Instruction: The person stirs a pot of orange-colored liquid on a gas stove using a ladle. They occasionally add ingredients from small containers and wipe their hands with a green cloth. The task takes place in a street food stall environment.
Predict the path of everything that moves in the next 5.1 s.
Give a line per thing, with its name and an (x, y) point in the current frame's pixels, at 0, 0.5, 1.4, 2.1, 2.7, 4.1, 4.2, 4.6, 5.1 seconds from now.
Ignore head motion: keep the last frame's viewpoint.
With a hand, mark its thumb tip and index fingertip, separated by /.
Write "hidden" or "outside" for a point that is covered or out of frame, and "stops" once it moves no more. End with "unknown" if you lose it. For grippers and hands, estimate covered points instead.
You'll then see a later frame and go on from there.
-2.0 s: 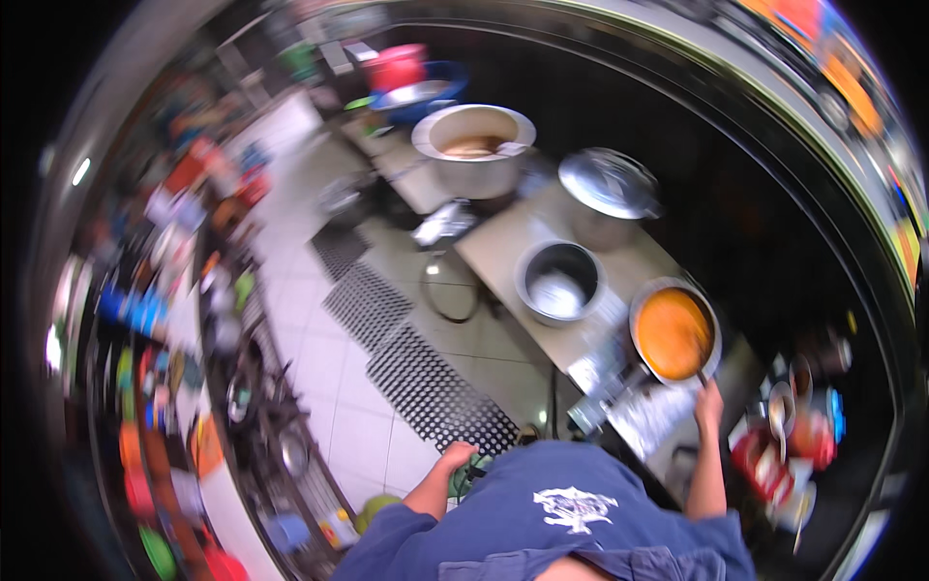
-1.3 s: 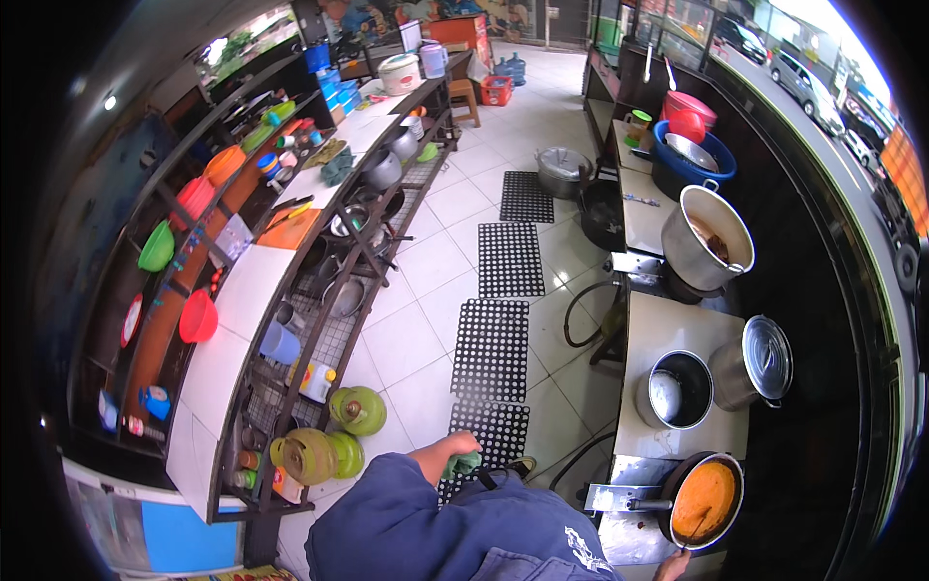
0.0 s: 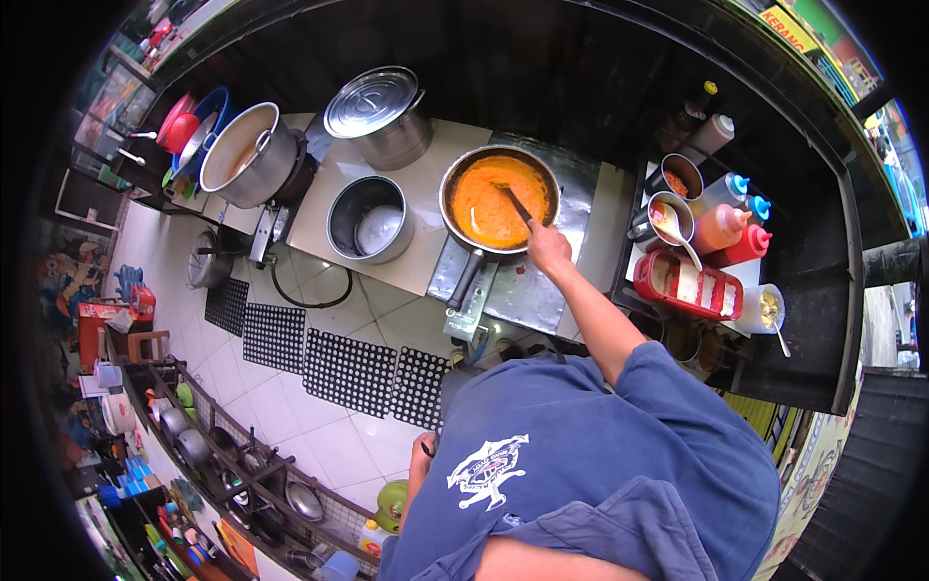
metal ladle with dark handle: (518, 206) (518, 247) stops
white plastic spoon: (676, 232) (676, 232) (672, 230) (674, 231) (676, 234) (614, 205) (567, 198) (525, 193) (647, 210)
left hand: (435, 433)/(438, 436) (429, 428)/(431, 432) (424, 407)/(425, 411) (422, 404)/(424, 407) (423, 408)/(425, 411) (427, 413)/(428, 418) (430, 412)/(430, 418) (425, 427)/(430, 431) (418, 409)/(420, 413)
right hand: (532, 237)/(533, 225) (543, 275)/(546, 256) (686, 252)/(684, 250) (690, 255)/(686, 249) (690, 261)/(687, 254) (643, 236)/(639, 231) (589, 221)/(588, 221) (538, 212)/(539, 206) (665, 247)/(662, 238)

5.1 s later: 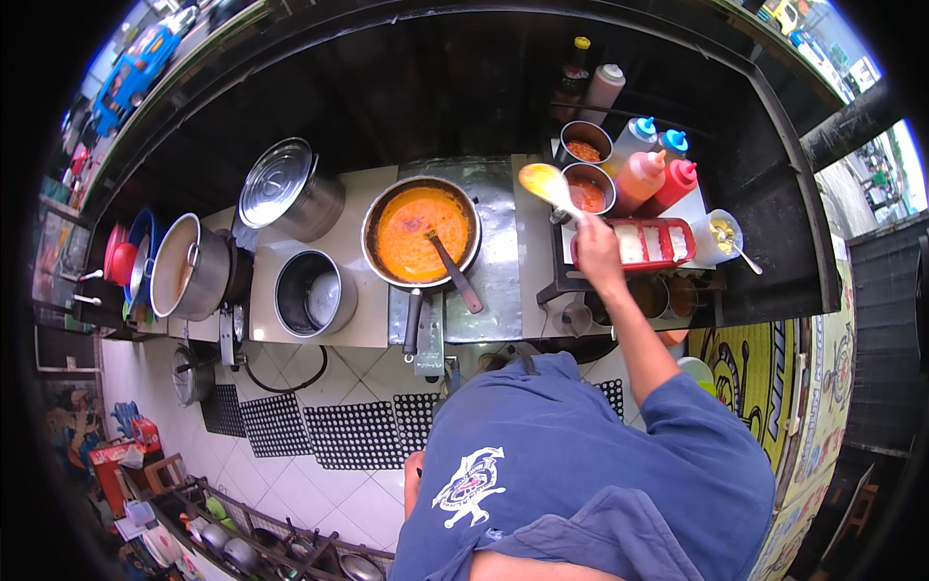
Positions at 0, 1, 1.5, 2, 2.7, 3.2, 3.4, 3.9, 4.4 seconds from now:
metal ladle with dark handle: (453, 269) (453, 269) (425, 269) (424, 270) (447, 232) (443, 241) (430, 271) (440, 269) (426, 283)
white plastic spoon: (555, 190) (585, 203) stops
left hand: (425, 451)/(429, 454) (430, 467)/(434, 469) (435, 465)/(441, 467) (430, 461)/(435, 463) (427, 454)/(430, 457) (421, 460)/(424, 463) (413, 455)/(420, 458) (398, 457)/(403, 461) (392, 424)/(393, 425)
right hand: (586, 220)/(581, 211) (501, 273)/(504, 262) (450, 300)/(441, 284) (454, 296)/(442, 281) (469, 261)/(463, 248) (456, 274)/(456, 262) (457, 301)/(447, 290) (472, 301)/(466, 283) (455, 310)/(450, 295)

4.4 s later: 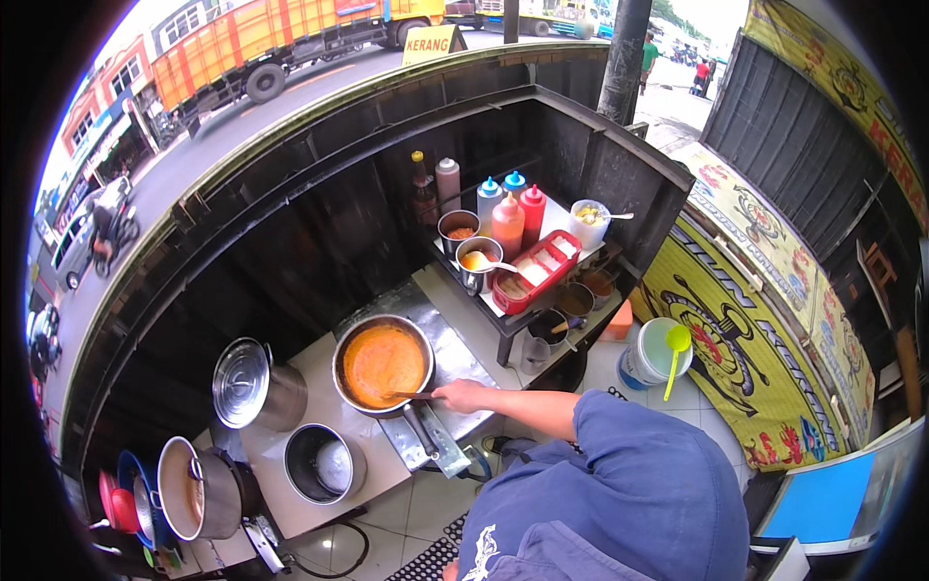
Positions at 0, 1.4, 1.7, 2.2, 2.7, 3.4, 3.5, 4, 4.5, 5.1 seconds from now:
metal ladle with dark handle: (411, 395) (406, 379) (395, 382) (394, 386) (404, 370) (418, 368) (416, 379) (395, 355) (389, 371) (395, 358)
green cloth: hidden hidden hidden hidden (479, 551) (481, 560) (482, 561) (483, 567) (491, 571) (500, 576)
left hand: (457, 540)/(458, 541) (487, 561)/(490, 563) (485, 559)/(488, 560) (486, 558)/(491, 560) (480, 556)/(489, 559) (485, 562)/(488, 570) (484, 563)/(488, 569) (474, 563)/(481, 564) (496, 568)/(498, 570) (487, 569)/(493, 569)
right hand: (445, 402)/(434, 395) (441, 379)/(431, 373) (434, 379)/(423, 375) (431, 391)/(421, 385) (441, 375)/(430, 367) (453, 368)/(442, 362) (457, 372)/(445, 367) (428, 364)/(419, 357) (423, 380)/(414, 374) (423, 364)/(417, 360)

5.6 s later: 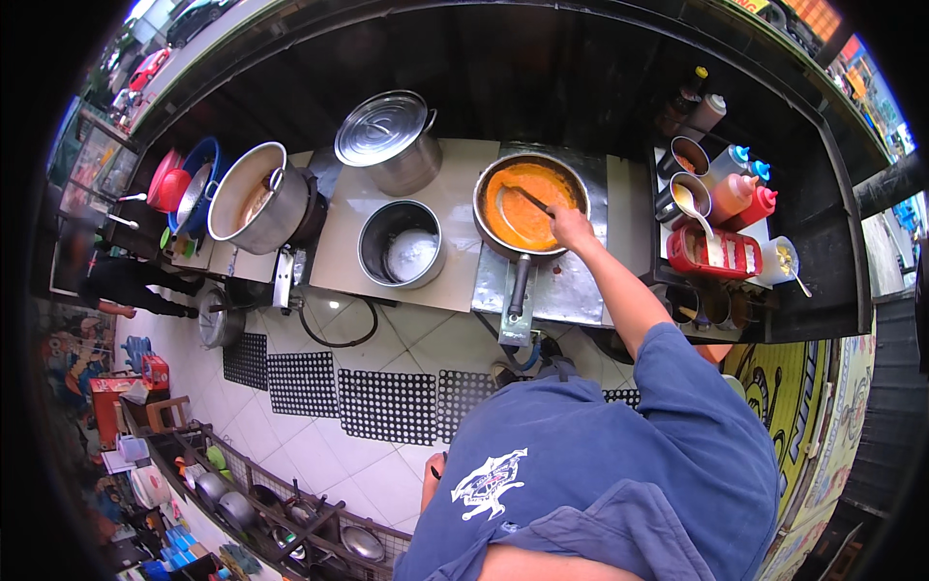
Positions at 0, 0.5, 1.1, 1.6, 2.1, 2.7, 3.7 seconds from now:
metal ladle with dark handle: (534, 202) (552, 233) (569, 240) (569, 245) (536, 242) (577, 207) (549, 243)
left hand: (447, 452)/(448, 455) (448, 453)/(448, 458) (441, 444)/(445, 448) (439, 452)/(444, 455) (449, 446)/(453, 452) (469, 426)/(473, 430) (472, 432)/(476, 436)
right hand: (556, 221)/(552, 215) (575, 252)/(571, 245) (595, 263)/(588, 253) (590, 260)/(586, 252) (561, 265)/(557, 254) (602, 232)/(599, 222) (583, 261)/(577, 253)

